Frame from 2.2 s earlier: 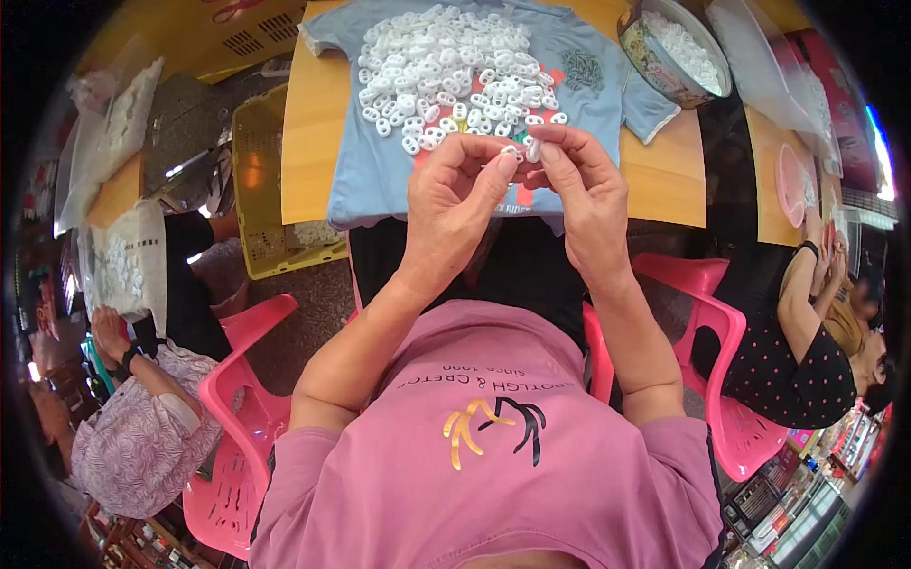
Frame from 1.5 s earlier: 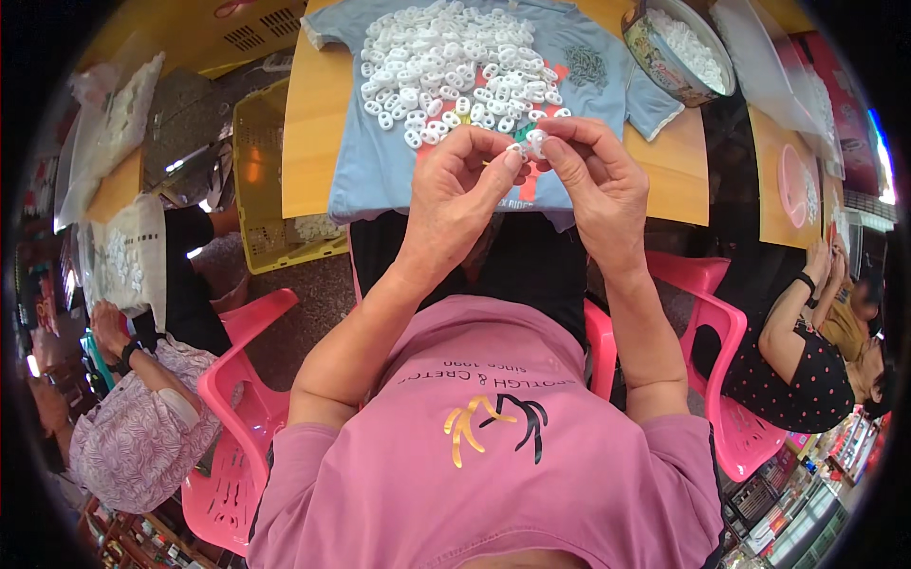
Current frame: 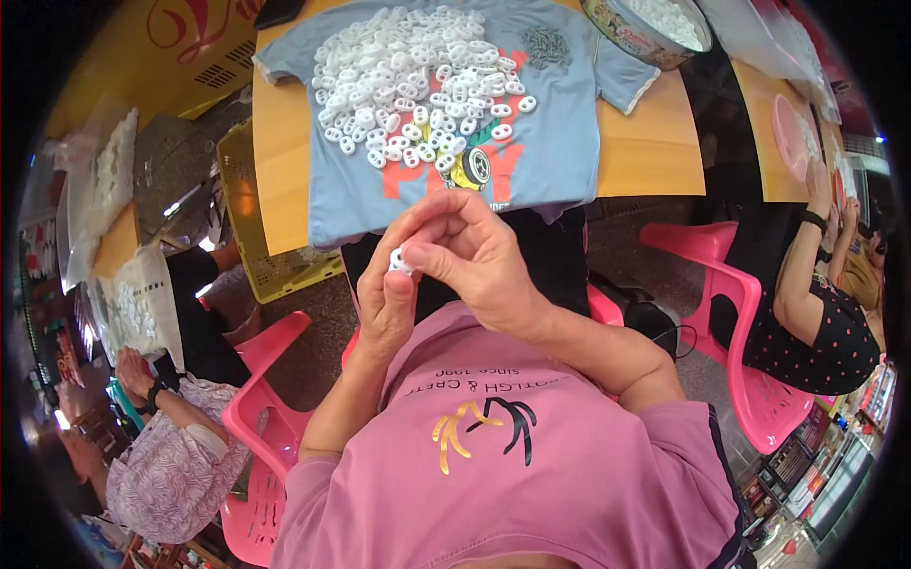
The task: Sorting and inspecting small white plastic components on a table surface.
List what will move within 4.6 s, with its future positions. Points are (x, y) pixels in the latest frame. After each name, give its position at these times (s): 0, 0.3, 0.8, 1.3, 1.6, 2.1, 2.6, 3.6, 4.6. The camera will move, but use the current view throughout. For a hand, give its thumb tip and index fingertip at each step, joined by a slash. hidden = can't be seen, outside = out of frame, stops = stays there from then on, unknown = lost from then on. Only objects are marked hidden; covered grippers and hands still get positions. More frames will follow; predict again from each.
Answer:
white oval two-hole cord-lock shell: (400, 262) (376, 270) (376, 292) (395, 279) (388, 282) hidden hidden hidden hidden
left hand: (395, 277)/(424, 211) (370, 285)/(392, 221) (392, 313)/(398, 249) (408, 311)/(425, 242) (404, 290)/(413, 249) (275, 274)/(272, 262) (419, 188)/(437, 155) (433, 160)/(443, 139) (475, 125)/(466, 111)
right hand: (414, 250)/(417, 212) (393, 268)/(403, 251) (391, 277)/(383, 281) (411, 274)/(396, 275) (405, 279)/(394, 281) (512, 173)/(511, 161) (496, 145)/(497, 134) (511, 137)/(512, 126) (541, 134)/(534, 125)

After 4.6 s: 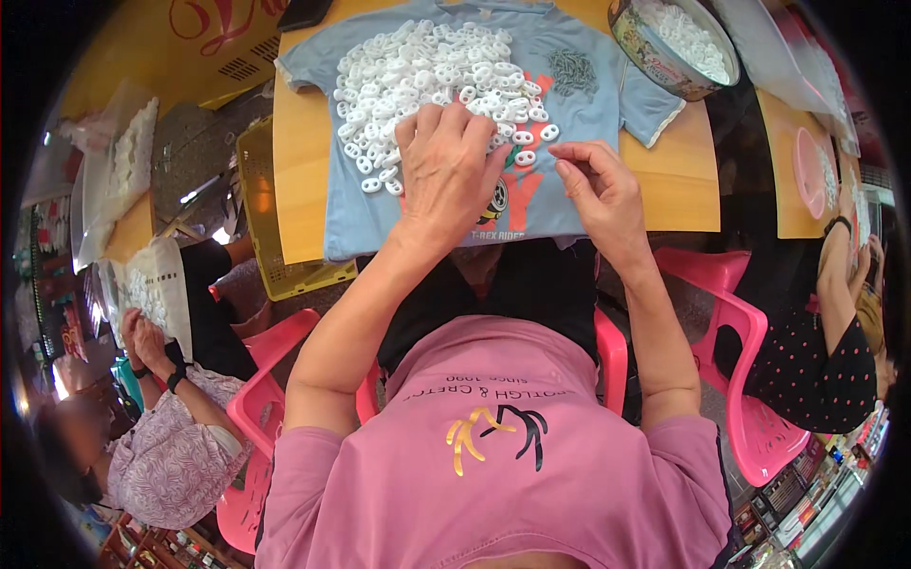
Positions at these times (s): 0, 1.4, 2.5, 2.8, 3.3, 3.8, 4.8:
white plastic cord-lock insert: hidden (535, 167) (537, 170) (536, 170) (525, 164) (525, 213) (458, 187)
left hand: (497, 150)/(489, 135) (532, 172)/(530, 163) (533, 178)/(529, 173) (533, 180)/(528, 174) (525, 179)/(519, 181) (520, 219)/(519, 219) (460, 196)/(457, 193)
right hand: (563, 164)/(556, 153) (553, 171)/(545, 152) (567, 163)/(553, 163) (560, 163)/(550, 164) (543, 163)/(536, 168) (545, 214)/(545, 206) (509, 142)/(507, 131)

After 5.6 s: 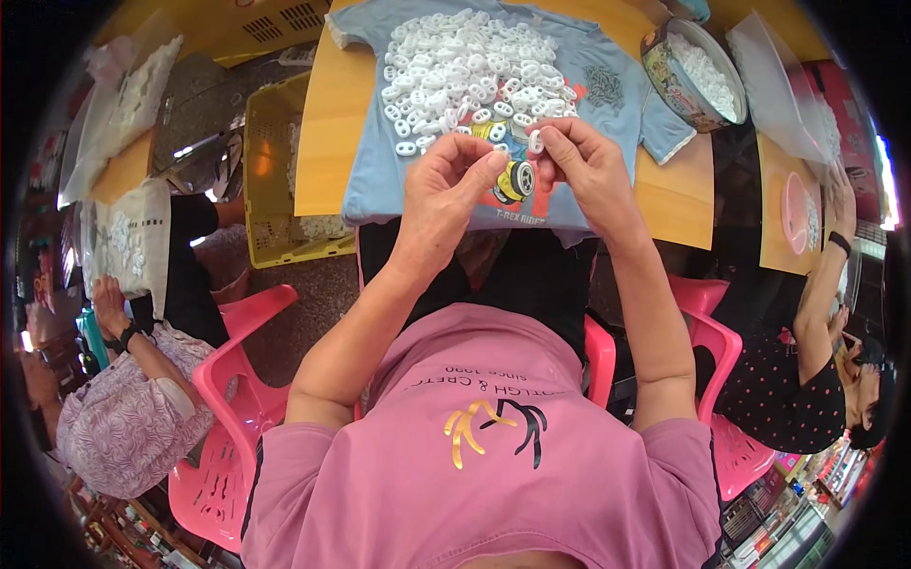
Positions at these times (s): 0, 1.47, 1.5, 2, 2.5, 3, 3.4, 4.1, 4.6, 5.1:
white plastic cord-lock insert: (501, 149) (518, 153) (519, 153) hidden hidden hidden hidden hidden hidden hidden
white oval two-hole cord-lock shell: (535, 141) (530, 151) (531, 151) (520, 156) (479, 226) (434, 242) (416, 253) (309, 246) hidden hidden
left hand: (503, 155)/(497, 155) (522, 158)/(515, 160) (523, 158)/(516, 160) (517, 170)/(509, 159) (475, 238)/(508, 193) (425, 264)/(465, 231) (411, 269)/(446, 222) (307, 254)/(329, 221) (278, 221)/(268, 206) (495, 106)/(508, 96)
right hand: (544, 134)/(530, 134) (543, 149)/(528, 138) (542, 149)/(528, 138) (535, 154)/(528, 144) (490, 217)/(498, 139) (440, 245)/(444, 166) (425, 247)/(422, 177) (499, 192)/(484, 163) (601, 150)/(590, 135) (596, 153)/(588, 139)

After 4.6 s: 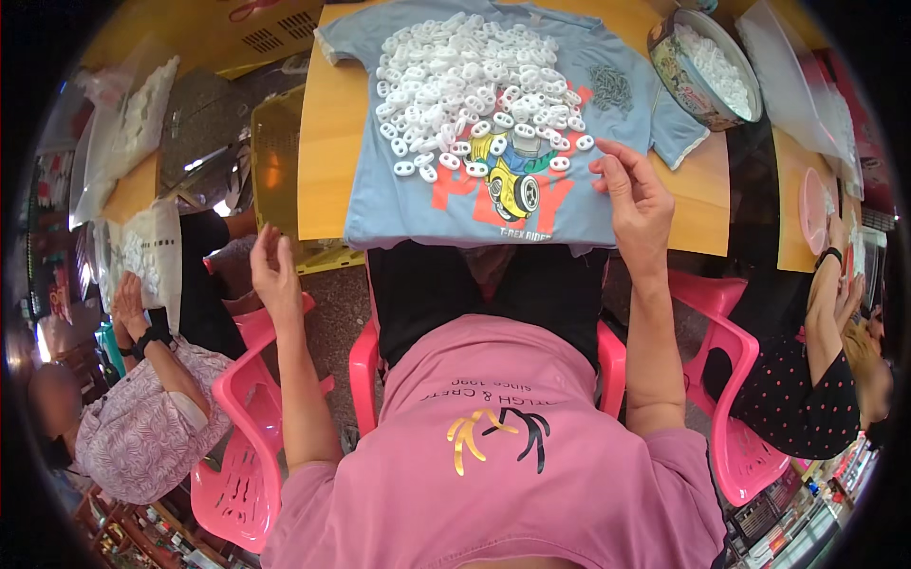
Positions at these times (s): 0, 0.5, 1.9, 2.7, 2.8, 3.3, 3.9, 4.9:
white plastic cord-lock insert: hidden hidden (552, 175) (536, 187) (532, 184) (528, 184) (527, 174) (549, 184)
left hand: (285, 240)/(275, 225) (494, 117)/(507, 106) (544, 170)/(547, 160) (532, 192)/(533, 182) (526, 190)/(526, 180) (524, 191)/(524, 183) (524, 175)/(522, 174) (546, 192)/(540, 188)
right hand: (608, 158)/(597, 142) (603, 161)/(595, 145) (574, 180)/(568, 164) (612, 149)/(614, 142) (627, 134)/(629, 126) (617, 134)/(623, 130) (625, 132)/(626, 118) (565, 173)/(555, 176)

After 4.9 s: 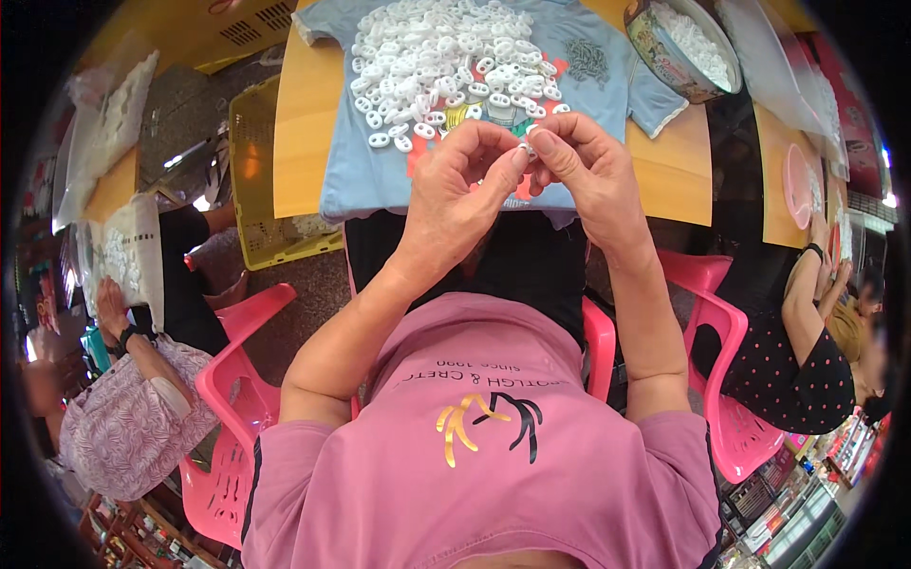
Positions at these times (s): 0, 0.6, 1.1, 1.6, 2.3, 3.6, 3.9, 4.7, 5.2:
white plastic cord-lock insert: (525, 148) (522, 152) (517, 142) (520, 140) (514, 148) (452, 169) (448, 159) (488, 135) (491, 132)
left hand: (522, 155)/(516, 152) (522, 159)/(518, 158) (511, 141)/(512, 140) (516, 144)/(516, 144) (515, 155)/(509, 155) (450, 173)/(452, 172) (446, 164)/(448, 162) (486, 136)/(487, 139) (491, 135)/(490, 138)
right hand: (541, 135)/(531, 141) (536, 145)/(528, 144) (536, 136)/(526, 134) (550, 135)/(534, 133) (529, 147)/(522, 145) (488, 122)/(479, 109) (487, 114)/(479, 102) (533, 125)/(509, 107) (526, 126)/(508, 107)

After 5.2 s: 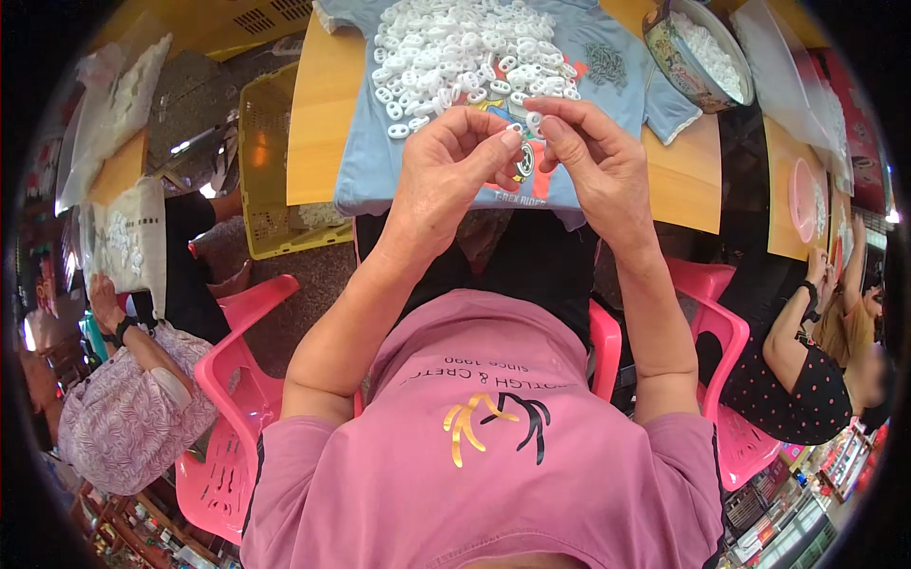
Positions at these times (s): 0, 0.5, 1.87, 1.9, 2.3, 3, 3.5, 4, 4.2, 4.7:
white oval two-hole cord-lock shell: (535, 122) (523, 127) (528, 127) (528, 127) (531, 132) (510, 150) (470, 172) (267, 177) hidden hidden
left hand: (514, 132)/(512, 135) (514, 136)/(510, 138) (524, 137)/(526, 142) (523, 136)/(525, 140) (529, 143)/(526, 145) (535, 174)/(542, 128) (486, 187)/(495, 155) (274, 181)/(261, 166) (279, 187)/(246, 176) (469, 95)/(478, 80)
right hand: (549, 125)/(532, 105) (538, 129)/(523, 111) (543, 130)/(542, 113) (544, 129)/(543, 113) (545, 127)/(543, 117) (534, 143)/(541, 96) (495, 168)/(491, 118) (556, 83)/(555, 71) (535, 78)/(539, 67) (540, 83)/(546, 76)

